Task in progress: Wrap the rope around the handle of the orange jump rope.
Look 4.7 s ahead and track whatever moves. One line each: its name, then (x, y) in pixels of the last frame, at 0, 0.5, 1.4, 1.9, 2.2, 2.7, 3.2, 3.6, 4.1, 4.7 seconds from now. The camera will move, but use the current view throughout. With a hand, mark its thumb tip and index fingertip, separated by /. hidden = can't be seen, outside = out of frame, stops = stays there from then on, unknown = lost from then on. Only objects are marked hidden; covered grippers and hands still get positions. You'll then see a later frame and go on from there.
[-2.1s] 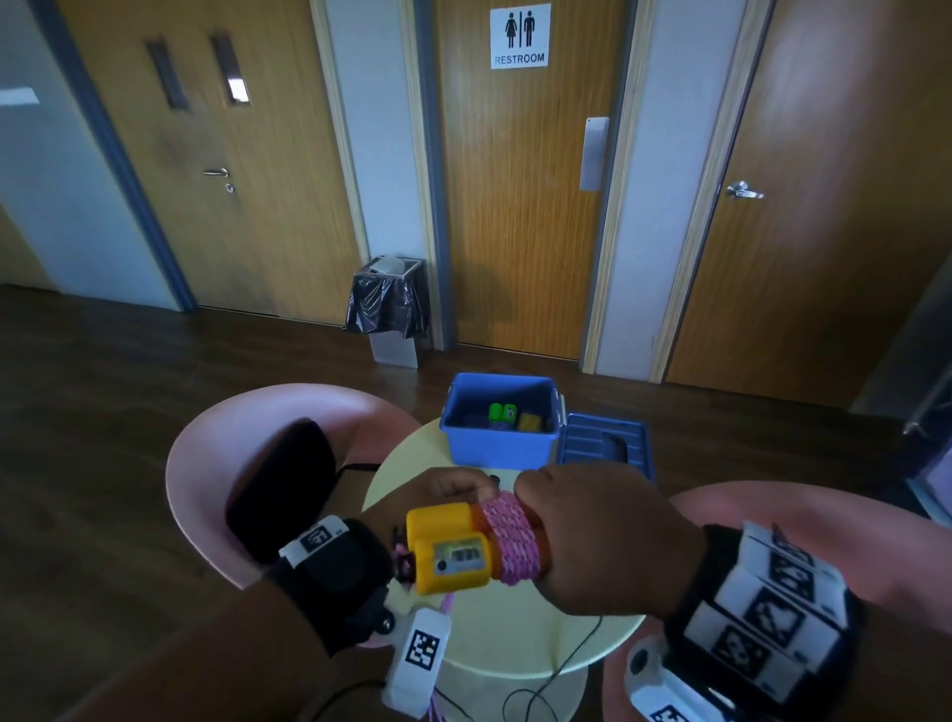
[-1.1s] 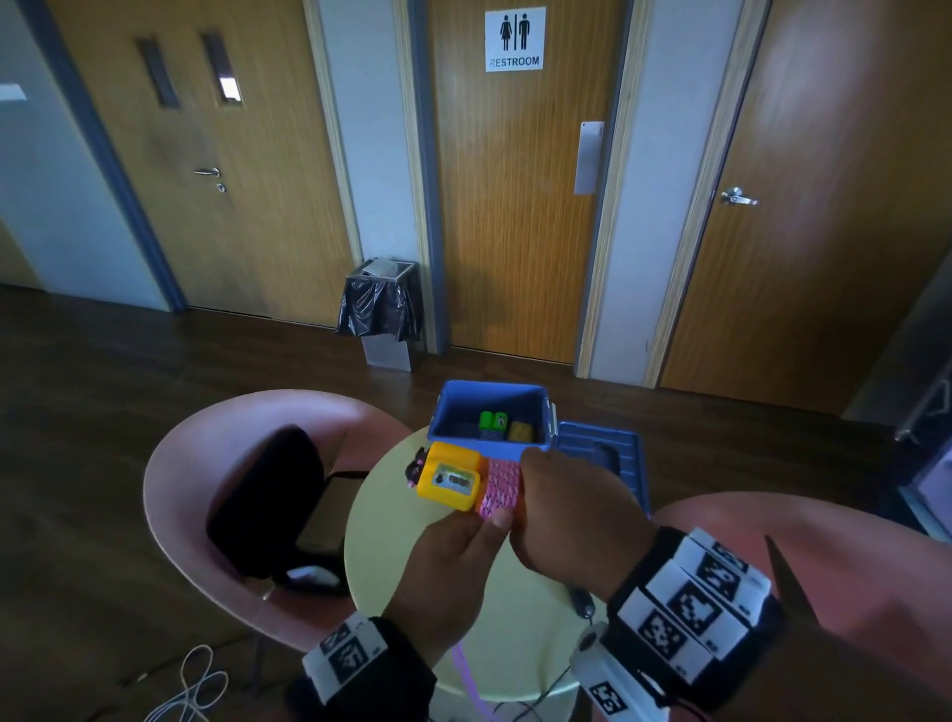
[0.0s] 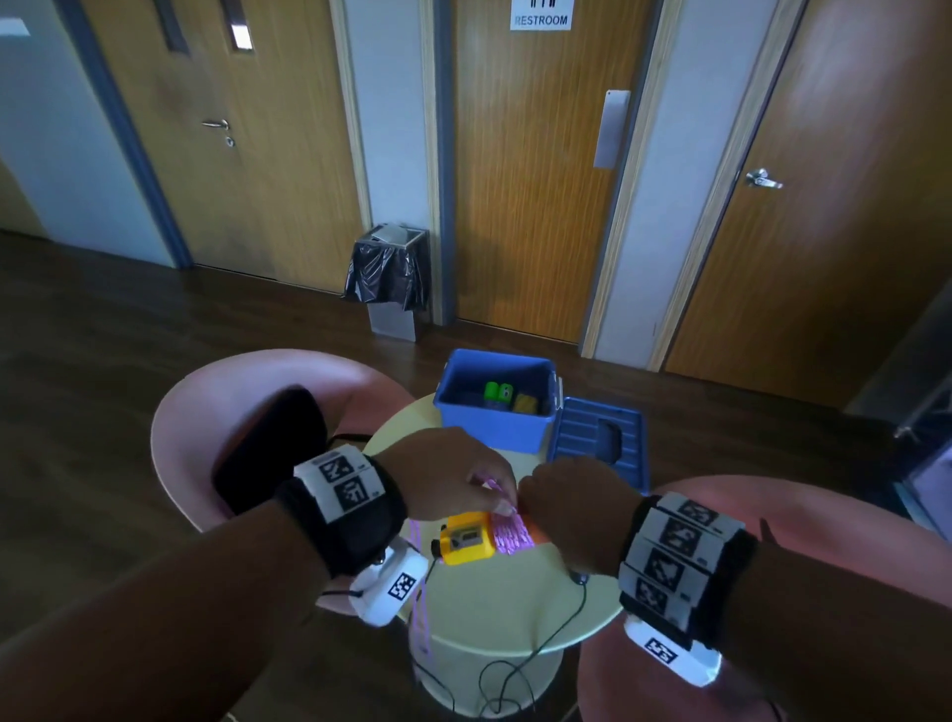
orange jump rope with pink cord: (506, 533) (503, 519) (476, 449) (496, 410) (511, 451) (507, 529) (510, 526) (508, 511) (508, 515) (518, 523)
left hand: (512, 505)/(517, 498) (505, 459)/(501, 459) (493, 455)/(482, 460) (503, 463)/(517, 483) (511, 492)/(509, 518) (522, 497)/(517, 491) (520, 494)/(507, 501) (516, 470)/(495, 484) (519, 477)/(504, 479) (515, 470)/(505, 488)
right hand: (563, 516)/(550, 508) (565, 525)/(525, 478) (509, 473)/(492, 395) (522, 438)/(533, 396) (555, 460)/(554, 419) (565, 519)/(530, 464) (547, 535)/(524, 445) (534, 441)/(547, 465) (531, 452)/(540, 488) (540, 459)/(554, 481)

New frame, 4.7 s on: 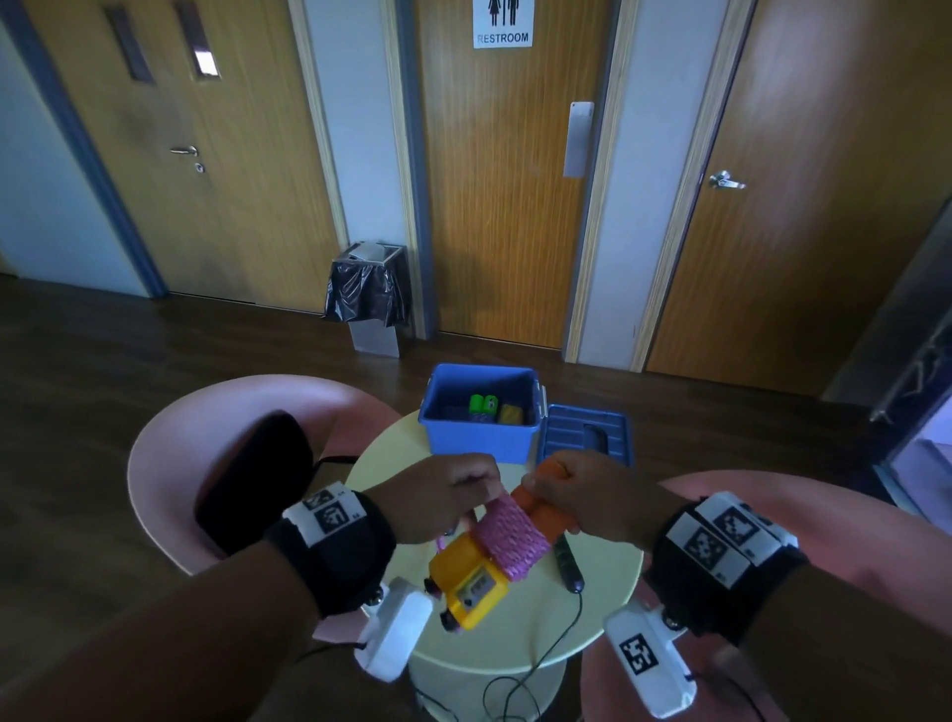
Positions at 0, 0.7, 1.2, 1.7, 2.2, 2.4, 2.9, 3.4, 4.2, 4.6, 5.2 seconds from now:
orange jump rope with pink cord: (506, 539) (476, 439) (474, 420) (526, 485) (528, 536) (520, 525) (478, 433) (433, 429) (360, 412) (353, 406) (404, 369)
left hand: (499, 485)/(490, 504) (520, 456)/(525, 472) (492, 463)/(514, 494) (509, 499)/(500, 506) (509, 470)/(515, 486) (514, 465)/(521, 484) (525, 456)/(512, 470) (462, 467)/(473, 495) (362, 379)/(361, 381) (361, 368)/(348, 378) (384, 339)/(381, 356)
right hand: (523, 473)/(539, 494) (534, 394)/(518, 430) (528, 389)/(529, 410) (528, 447)/(556, 443) (526, 462)/(547, 478) (530, 444)/(534, 465) (531, 390)/(527, 431) (482, 391)/(476, 426) (366, 368)/(391, 386) (351, 355)/(376, 368) (397, 360)/(396, 358)

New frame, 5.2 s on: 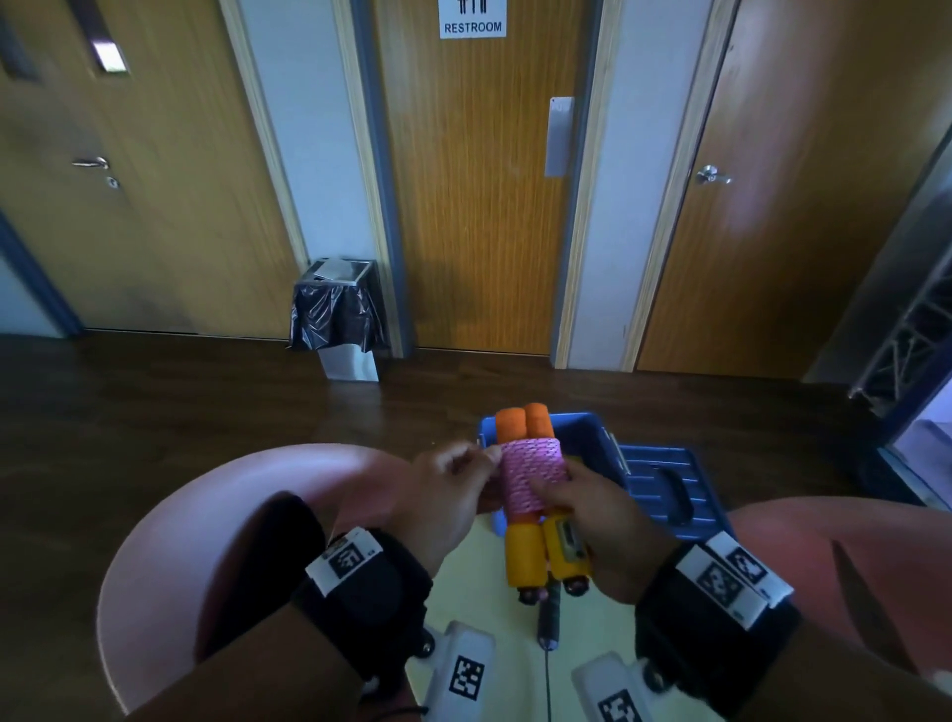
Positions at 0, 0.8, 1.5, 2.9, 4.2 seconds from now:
orange jump rope with pink cord: (535, 488) (721, 489) (667, 487) (444, 440) (462, 479)
left hand: (496, 445)/(499, 473) (687, 434)/(697, 476) (646, 430)/(628, 465) (421, 431)/(434, 433) (436, 442)/(433, 418)
right hand: (525, 477)/(514, 468) (719, 445)/(683, 501) (666, 441)/(633, 506) (426, 437)/(452, 472) (450, 420)/(446, 496)

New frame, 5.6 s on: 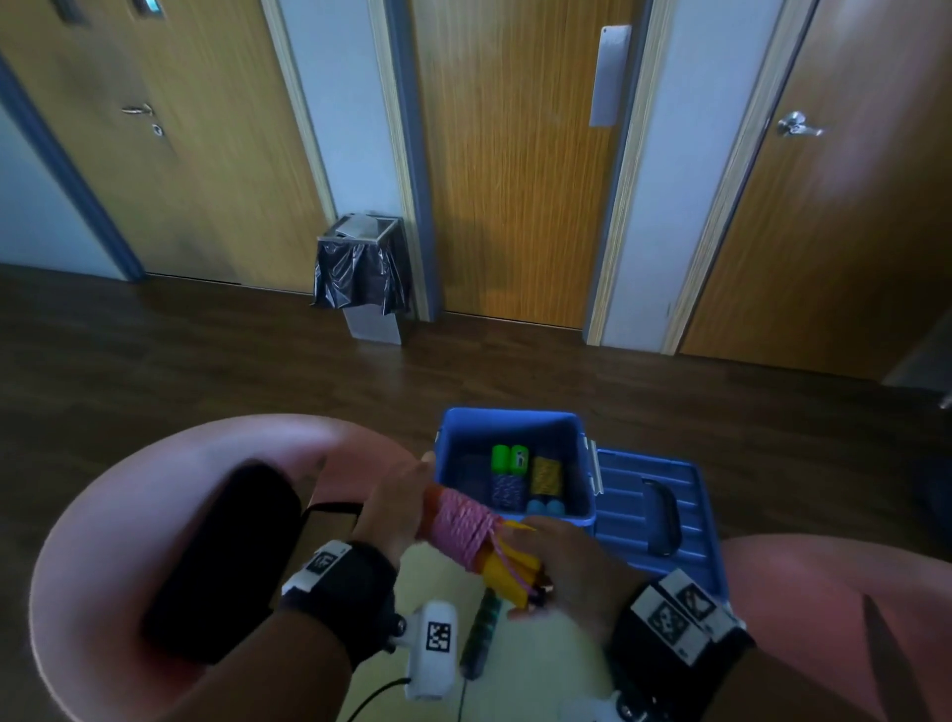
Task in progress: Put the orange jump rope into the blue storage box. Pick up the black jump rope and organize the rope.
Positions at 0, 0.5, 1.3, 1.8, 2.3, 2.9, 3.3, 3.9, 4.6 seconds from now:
orange jump rope with pink cord: (466, 531) (469, 503) (473, 474) stops
black jump rope: (480, 634) (480, 634) (480, 634) hidden hidden hidden hidden (466, 579) (542, 717)

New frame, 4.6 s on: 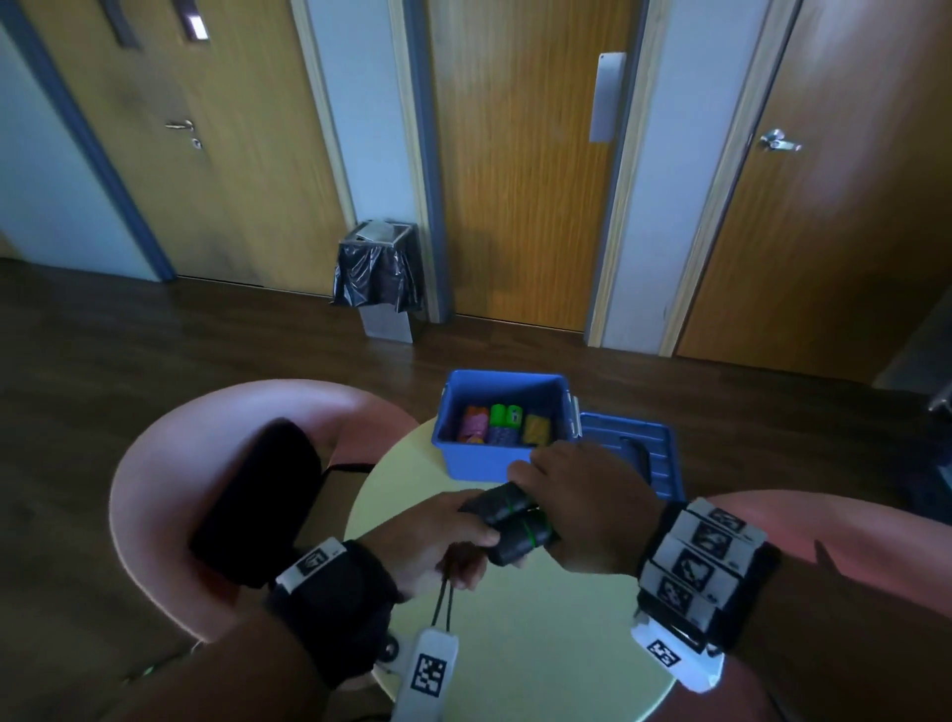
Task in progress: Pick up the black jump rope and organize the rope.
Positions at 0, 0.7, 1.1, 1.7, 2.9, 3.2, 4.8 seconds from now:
black jump rope: (510, 523) (653, 435) (554, 509) (654, 448) (597, 473) (651, 426) (718, 401)
left hand: (496, 538)/(516, 529) (427, 582)/(422, 623) (528, 554)/(519, 588) (468, 565)/(463, 606) (544, 486)/(544, 524) (498, 550)/(505, 581) (387, 591)/(367, 621)
right hand: (548, 535)/(524, 487) (634, 446)/(631, 435) (548, 538)/(499, 510) (637, 461)/(610, 437) (588, 454)/(562, 457) (644, 407)/(628, 413) (703, 390)/(700, 396)

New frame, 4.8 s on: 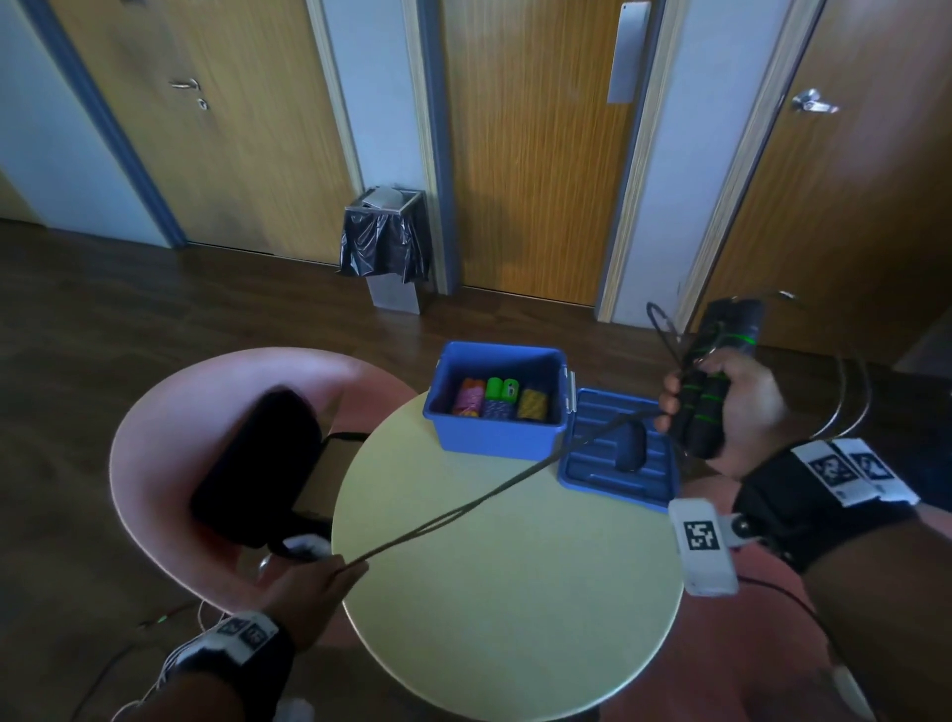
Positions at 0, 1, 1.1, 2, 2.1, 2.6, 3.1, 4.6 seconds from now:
black jump rope: (711, 380) (639, 481) (622, 493) (622, 576) (618, 577) (526, 538) (558, 561) (578, 411)
left hand: (368, 558)/(349, 586) (406, 531)/(402, 557) (428, 501)/(414, 527) (394, 489)/(407, 494) (378, 518)/(389, 521) (497, 632)/(502, 578) (438, 554)/(438, 585) (511, 465)/(515, 510)
right hand: (694, 367)/(691, 374) (609, 489)/(625, 490) (590, 500)/(603, 496) (606, 599)/(609, 579) (601, 596)/(600, 581) (503, 545)/(487, 546) (545, 584)/(482, 584) (563, 397)/(553, 403)

